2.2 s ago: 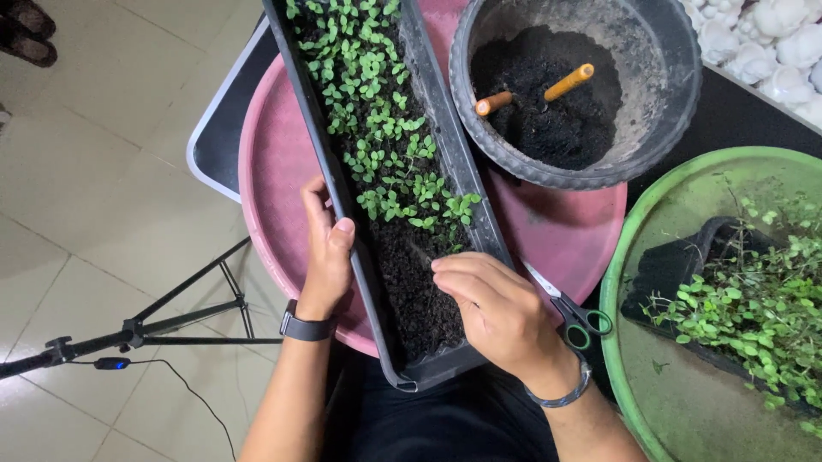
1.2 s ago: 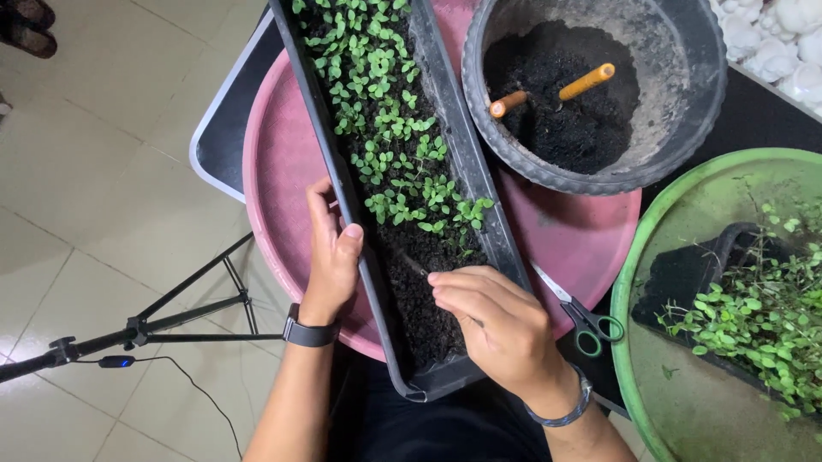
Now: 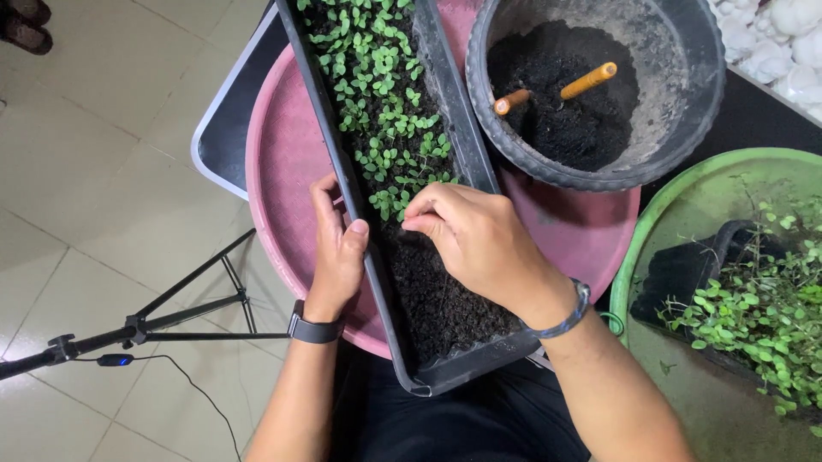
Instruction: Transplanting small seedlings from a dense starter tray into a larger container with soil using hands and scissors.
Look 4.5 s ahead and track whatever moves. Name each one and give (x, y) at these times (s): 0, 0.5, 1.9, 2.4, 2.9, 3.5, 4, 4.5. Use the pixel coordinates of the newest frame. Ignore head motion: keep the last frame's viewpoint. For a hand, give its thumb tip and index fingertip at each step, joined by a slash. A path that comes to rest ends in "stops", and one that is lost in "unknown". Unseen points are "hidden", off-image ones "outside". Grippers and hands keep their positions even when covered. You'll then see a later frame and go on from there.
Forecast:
right hand: (404, 216)/(410, 221) (413, 216)/(417, 227) (395, 214)/(407, 228) (410, 217)/(414, 225) (401, 206)/(408, 216) (408, 222)/(415, 224) (396, 231)/(390, 237) (408, 227)/(405, 237)

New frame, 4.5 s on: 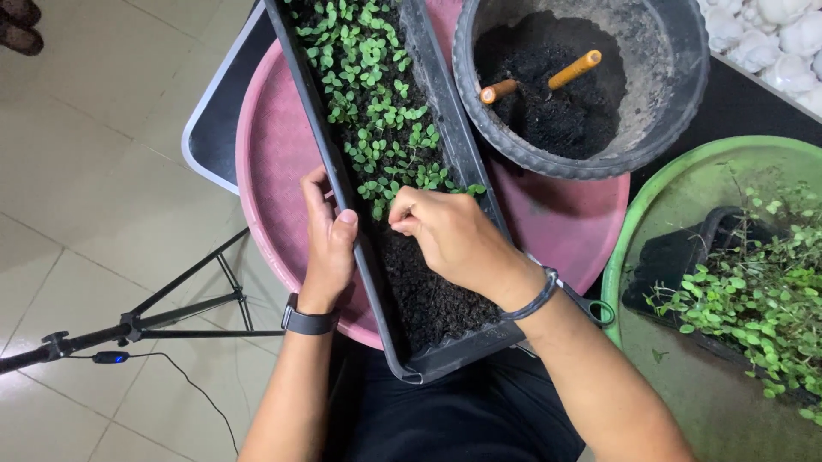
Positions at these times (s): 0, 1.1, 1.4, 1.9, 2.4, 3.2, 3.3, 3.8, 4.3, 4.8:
green-and-black handled scissors: (573, 295) (573, 295) (573, 295) (573, 295) (573, 295) (573, 295) (573, 295) (573, 295) (588, 301) (605, 355)
thin dark stick: hidden hidden hidden hidden hidden (395, 212) (402, 195) stops
left hand: (352, 209)/(335, 165) (353, 211)/(336, 168) (355, 210)/(337, 169) (353, 212)/(335, 167) (353, 210)/(337, 167) (354, 212)/(336, 167) (354, 211)/(336, 168) (344, 208)/(330, 166) (344, 210)/(333, 169) (737, 411)/(744, 410)
right hand: (396, 216)/(393, 226) (394, 220)/(379, 226) (398, 221)/(390, 233) (396, 222)/(382, 235) (398, 219)/(392, 233) (386, 222)/(385, 211) (388, 226)/(387, 197) (576, 268)/(577, 254) (594, 336)/(583, 314) (620, 380)/(615, 349)

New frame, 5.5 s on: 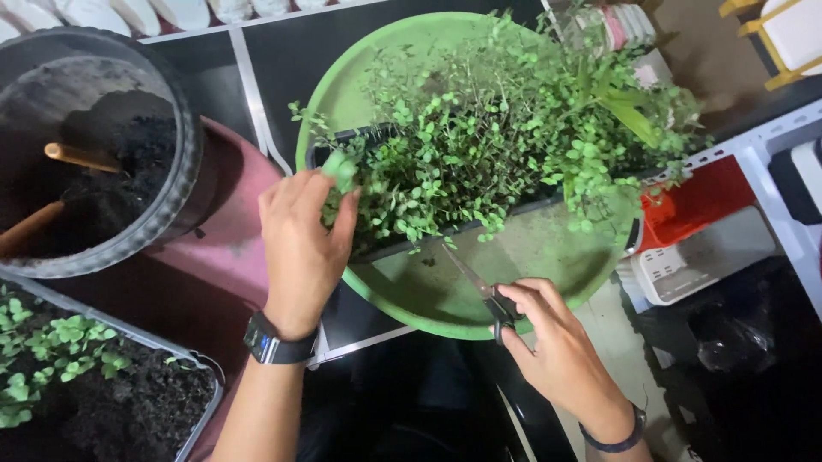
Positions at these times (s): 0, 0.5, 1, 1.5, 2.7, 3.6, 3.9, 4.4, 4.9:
green-and-black handled scissors: (489, 294) (506, 254) (492, 195) (492, 164) (405, 180) (402, 171) (419, 153) (390, 172) (396, 171)
left hand: (353, 194)/(340, 193) (369, 259)/(364, 240) (290, 159)/(296, 161) (362, 158)/(351, 168) (297, 167)/(298, 167) (293, 167)/(295, 166) (284, 166)/(289, 166) (289, 168)/(292, 168) (285, 166)/(288, 175)
right hand: (500, 331)/(497, 290) (525, 281)/(524, 240) (514, 225)/(505, 180) (510, 209)/(514, 149) (449, 198)/(415, 162) (457, 196)/(420, 153) (470, 185)/(436, 140) (438, 184)/(399, 160) (440, 180)/(408, 159)

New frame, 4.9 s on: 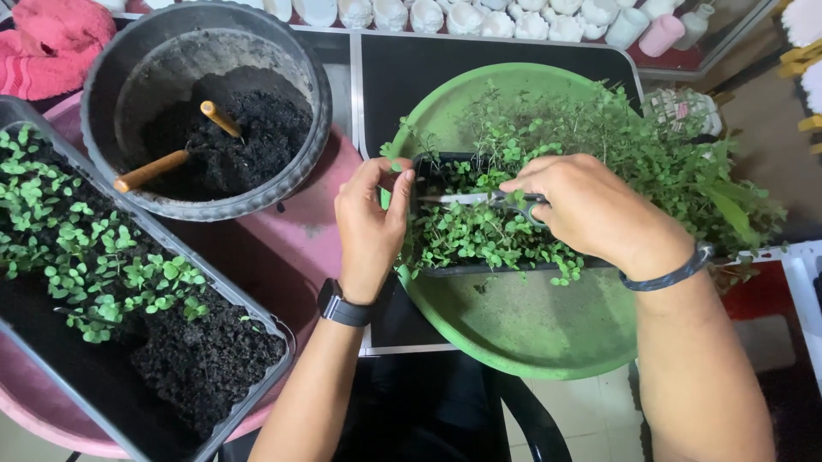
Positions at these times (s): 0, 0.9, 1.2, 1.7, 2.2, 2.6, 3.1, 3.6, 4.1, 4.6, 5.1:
green-and-black handled scissors: (495, 198) (361, 302) (327, 289) (312, 279) (302, 291) (291, 304) stops
thin dark stick: (64, 311) hidden hidden hidden hidden hidden hidden hidden hidden hidden (21, 341)
small green seedling cutting: (390, 159) outside outside (10, 353) (110, 358) (139, 376) (163, 324) (138, 321) (148, 320) (129, 316) (138, 322)
left hand: (410, 170)/(408, 178) outside (27, 394)/outside (60, 368)/outside (122, 370)/(33, 326) (95, 389)/(92, 327) (9, 359)/outside (42, 344)/outside (65, 322)/(62, 323) (9, 342)/(4, 348) outside
right hand: (532, 215)/(506, 190) (388, 343)/(378, 301) (356, 316)/(343, 293) (341, 291)/(324, 286) (201, 363)/(182, 343) (147, 374)/(158, 367) (155, 334)/(148, 327) (132, 334)/(131, 326) (144, 330)/(141, 327) (126, 324)/(124, 321) (141, 323)/(137, 326)

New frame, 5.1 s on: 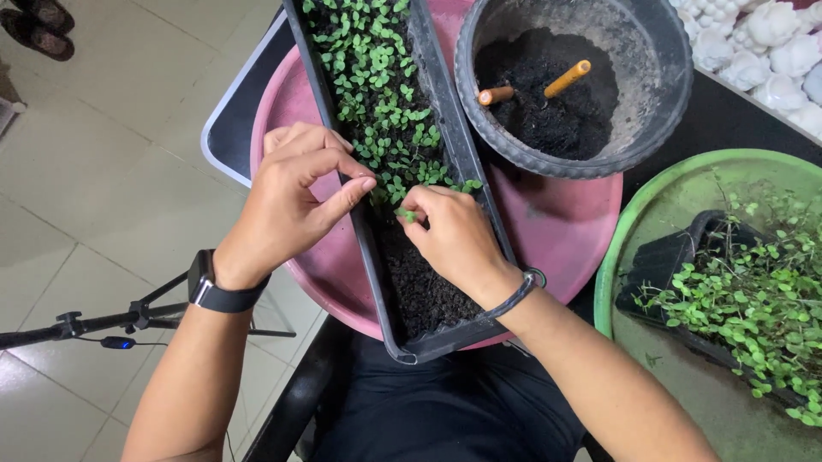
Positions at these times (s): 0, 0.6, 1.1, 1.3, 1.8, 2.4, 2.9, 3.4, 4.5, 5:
thin dark stick: (376, 187) (323, 188) (300, 186) (303, 190) (308, 191) (396, 210) (458, 208) (454, 202) (448, 199) (440, 218)
small green seedling cutting: (407, 214) (400, 213) (390, 217) (387, 219) (383, 221) hidden hidden hidden (385, 223) (386, 221)
left hand: (374, 182)/(366, 184) (308, 165)/(302, 171) (273, 162)/(264, 169) (280, 167)/(268, 176) (284, 167)/(278, 174) (406, 207)/(394, 211) (368, 248)/(367, 224) (356, 240)/(374, 219) (362, 244)/(367, 226) (359, 240)/(366, 224)
right hand: (409, 216)/(405, 217) (404, 220)/(402, 211) (399, 223)/(397, 214) (401, 225)/(404, 225) (405, 217)/(400, 228) (391, 244)/(394, 216) (479, 205)/(469, 198) (476, 196)/(473, 192) (461, 193)/(460, 185) (454, 209)/(451, 202)

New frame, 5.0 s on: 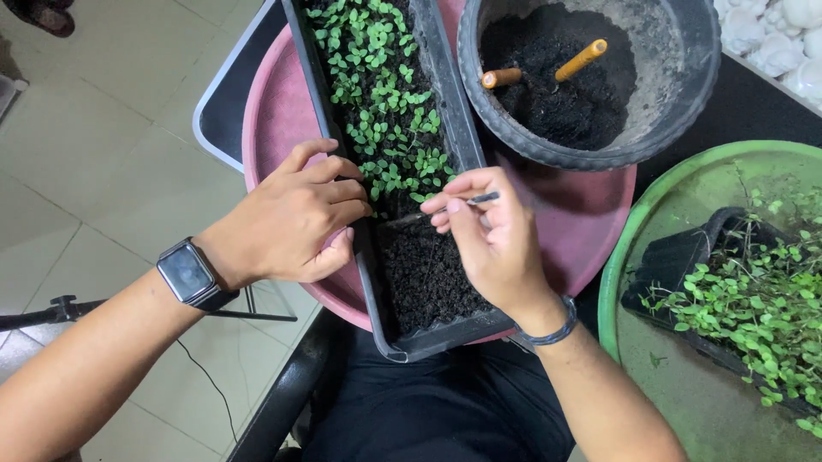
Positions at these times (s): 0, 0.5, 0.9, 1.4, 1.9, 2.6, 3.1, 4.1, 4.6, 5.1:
thin dark stick: (434, 212) (447, 224) (434, 218) (433, 206) (401, 208) (394, 208) (400, 207) (400, 208) (404, 200) (393, 209)
left hand: (348, 233)/(358, 215) (351, 238)/(366, 210) (326, 176)/(330, 155) (355, 192)/(336, 149) (354, 193)/(338, 153) (353, 192)/(339, 151) (355, 197)/(348, 154) stops
right hand: (450, 202)/(447, 195) (466, 224)/(463, 210) (440, 217)/(433, 209) (429, 205)/(423, 203) (410, 200)/(404, 200) (403, 200)/(394, 202) (409, 192)/(402, 192) (398, 197)/(398, 205) (416, 189)/(409, 189) (397, 200)/(392, 208)

